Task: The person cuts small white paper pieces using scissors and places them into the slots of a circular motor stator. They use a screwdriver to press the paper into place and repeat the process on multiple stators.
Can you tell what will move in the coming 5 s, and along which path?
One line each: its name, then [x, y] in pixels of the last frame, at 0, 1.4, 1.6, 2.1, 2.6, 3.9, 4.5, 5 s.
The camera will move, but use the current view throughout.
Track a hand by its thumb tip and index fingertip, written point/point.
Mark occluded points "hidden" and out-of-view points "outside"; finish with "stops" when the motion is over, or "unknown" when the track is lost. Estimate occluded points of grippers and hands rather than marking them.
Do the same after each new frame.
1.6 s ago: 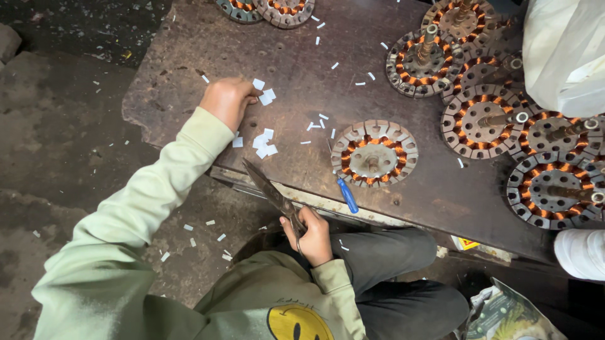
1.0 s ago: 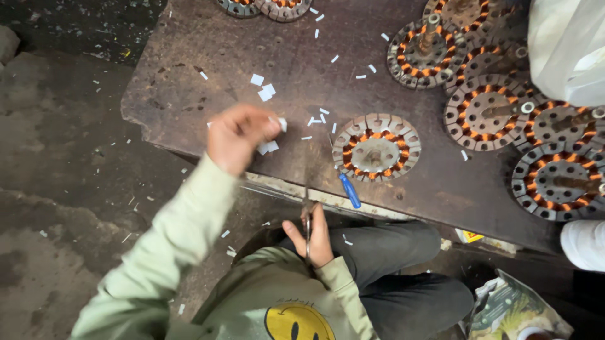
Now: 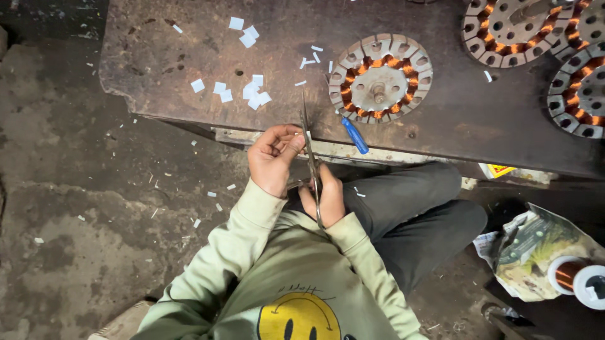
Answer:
left hand: [301, 140]/[298, 131] [297, 145]/[296, 135] [300, 149]/[298, 139] [302, 147]/[300, 136] [248, 79]/[250, 75] [237, 26]/[238, 18] [251, 32]/[244, 36] [251, 30]/[253, 11]

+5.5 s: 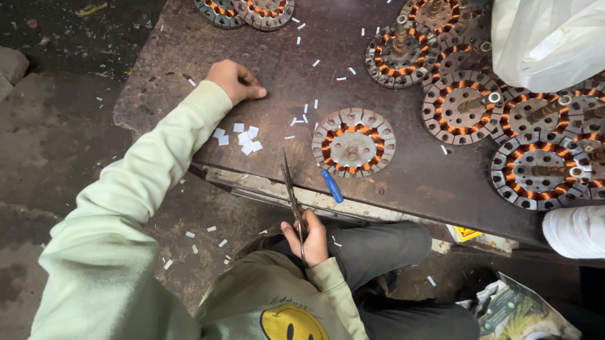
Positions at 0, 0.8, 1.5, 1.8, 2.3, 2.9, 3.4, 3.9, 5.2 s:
small bunch of white paper squares: [256, 93] [256, 96] [256, 100] [257, 99] [258, 96] [258, 98] [277, 150] [283, 179] [283, 186]
left hand: [261, 95]/[255, 85] [252, 92]/[261, 85] [251, 98]/[258, 93] [254, 97]/[259, 92] [256, 97]/[256, 91] [256, 98]/[253, 93] [269, 154]/[270, 146] [276, 183]/[277, 177] [280, 190]/[281, 183]
right hand: [282, 224]/[300, 228] [284, 224]/[300, 228] [285, 224]/[301, 230] [283, 226]/[300, 232] [282, 227]/[300, 232] [283, 227]/[299, 232] [273, 226]/[292, 230] [269, 232]/[281, 219] [279, 229]/[289, 237]

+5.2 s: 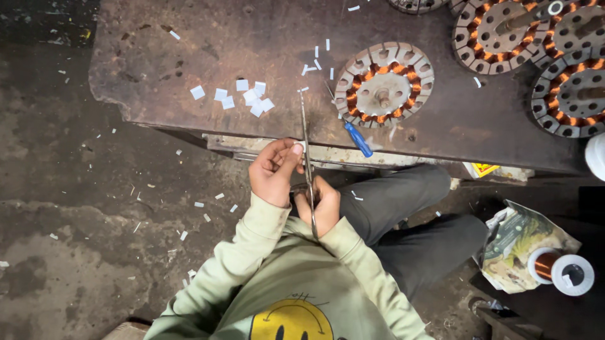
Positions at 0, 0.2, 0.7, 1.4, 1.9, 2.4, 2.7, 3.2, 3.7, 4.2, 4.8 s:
large metal scissors: [309, 172] [316, 173] [401, 236] [400, 231] [396, 220] stops
small bunch of white paper squares: [301, 145] [289, 132] [245, 83] hidden hidden hidden hidden hidden hidden hidden hidden
white paper slip: hidden hidden hidden [221, 71] [378, 151] [395, 96] [407, 59] [403, 69] hidden hidden hidden
left hand: [297, 150]/[297, 142] [284, 138]/[283, 132] [248, 86]/[233, 86] [224, 72]/[231, 57] [370, 147]/[381, 112] [372, 78]/[377, 65] [386, 82]/[389, 70] [392, 82]/[387, 68] [395, 78]/[389, 61] [398, 76]/[389, 62] [389, 82]/[386, 55]
right hand: [300, 191]/[312, 198] [312, 200]/[329, 209] [399, 260]/[421, 243] [409, 258]/[410, 231] [392, 165]/[397, 153] [421, 77]/[415, 64] [429, 79]/[412, 58] [435, 74]/[418, 64] [430, 90]/[407, 68] [432, 66]/[413, 55] [421, 98]/[405, 70]

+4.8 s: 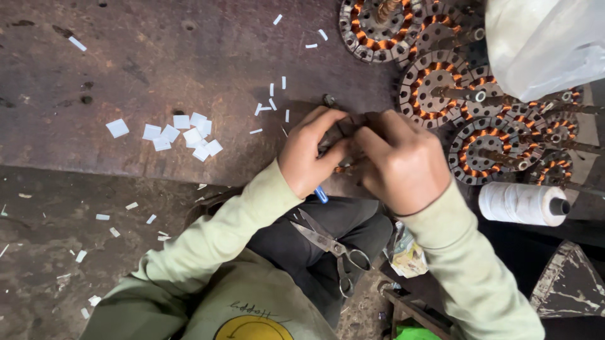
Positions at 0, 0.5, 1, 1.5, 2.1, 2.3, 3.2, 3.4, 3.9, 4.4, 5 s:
copper-wound motor stator: [342, 140] [352, 143] [353, 143] [371, 175] [379, 207] [384, 205] [408, 189] [411, 188] [407, 182] [414, 188] [396, 185]
blue-handled screwdriver: [320, 193] [320, 193] [320, 193] [320, 193] [320, 193] [320, 193] [461, 263] [495, 246] [470, 206] [359, 205] [451, 187]
white paper slip: hidden hidden hidden [380, 171] [372, 206] [375, 203] hidden hidden hidden hidden hidden
left hand: [348, 140]/[348, 114] [355, 143]/[351, 120] [352, 143]/[351, 120] [363, 178]/[358, 154] [358, 220]/[373, 197] [365, 218]/[377, 195] [381, 187]/[385, 158] [385, 187]/[390, 159] [381, 182]/[393, 160] [380, 187]/[390, 161] [387, 189]/[386, 155]
right hand: [379, 164]/[369, 139] [387, 143]/[375, 137] [384, 148]/[378, 136] [357, 188]/[379, 147] [365, 233]/[393, 198] [358, 225]/[384, 195] [449, 252]/[455, 243] [503, 249]/[500, 244] [454, 190]/[467, 181] [350, 205]/[354, 181] [460, 181]/[474, 179]

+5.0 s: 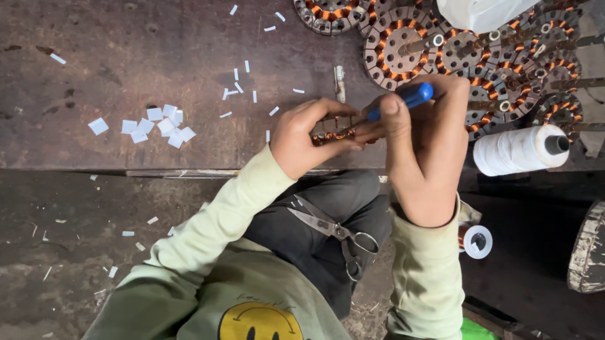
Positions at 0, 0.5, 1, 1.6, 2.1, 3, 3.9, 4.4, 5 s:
copper-wound motor stator: [338, 128] [349, 122] [301, 127] [301, 127] [277, 109] [331, 104] [321, 106] [315, 110] [323, 107]
blue-handled screwdriver: [378, 112] [471, 135] [373, 126] [362, 141] stops
white paper slip: hidden hidden hidden [183, 129] [189, 103] [310, 127] [326, 99] hidden hidden
left hand: [355, 148]/[347, 114] [353, 141]/[338, 113] [249, 117]/[235, 99] [193, 134]/[179, 126] [186, 104]/[177, 106] [306, 112]/[310, 120] [325, 112]/[321, 99] [331, 114]/[326, 94] [327, 102]/[315, 97]
right hand: [398, 112]/[416, 110] [499, 137]/[508, 134] [381, 131]/[390, 130] outside [289, 141]/[288, 107] [332, 132]/[321, 120] [355, 108]/[337, 95] [356, 124]/[336, 106] [328, 98]/[331, 69]

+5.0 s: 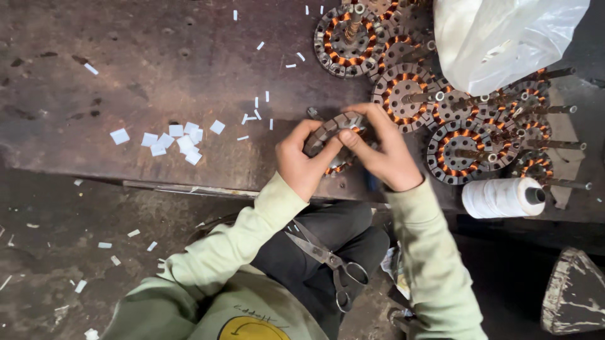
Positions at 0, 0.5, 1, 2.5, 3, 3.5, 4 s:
large metal scissors: [333, 261] [333, 261] [333, 261] [333, 261] [333, 261] [327, 263] [327, 273]
copper-wound motor stator: [337, 142] [341, 141] [354, 201] [358, 148] [349, 146] stops
blue-handled screwdriver: [372, 179] [372, 179] [372, 179] [394, 188] [319, 182] stops
left hand: [340, 138]/[328, 131] [341, 133]/[331, 127] [350, 220]/[358, 195] [350, 144]/[345, 123] [320, 150]/[320, 121] [259, 247]/[254, 234] [214, 270]/[220, 259]
right hand: [343, 134]/[348, 110] [344, 143]/[349, 119] [343, 215]/[373, 191] [390, 200]/[400, 206] [317, 191]/[329, 199] [312, 244]/[327, 243] [313, 284]/[325, 276]

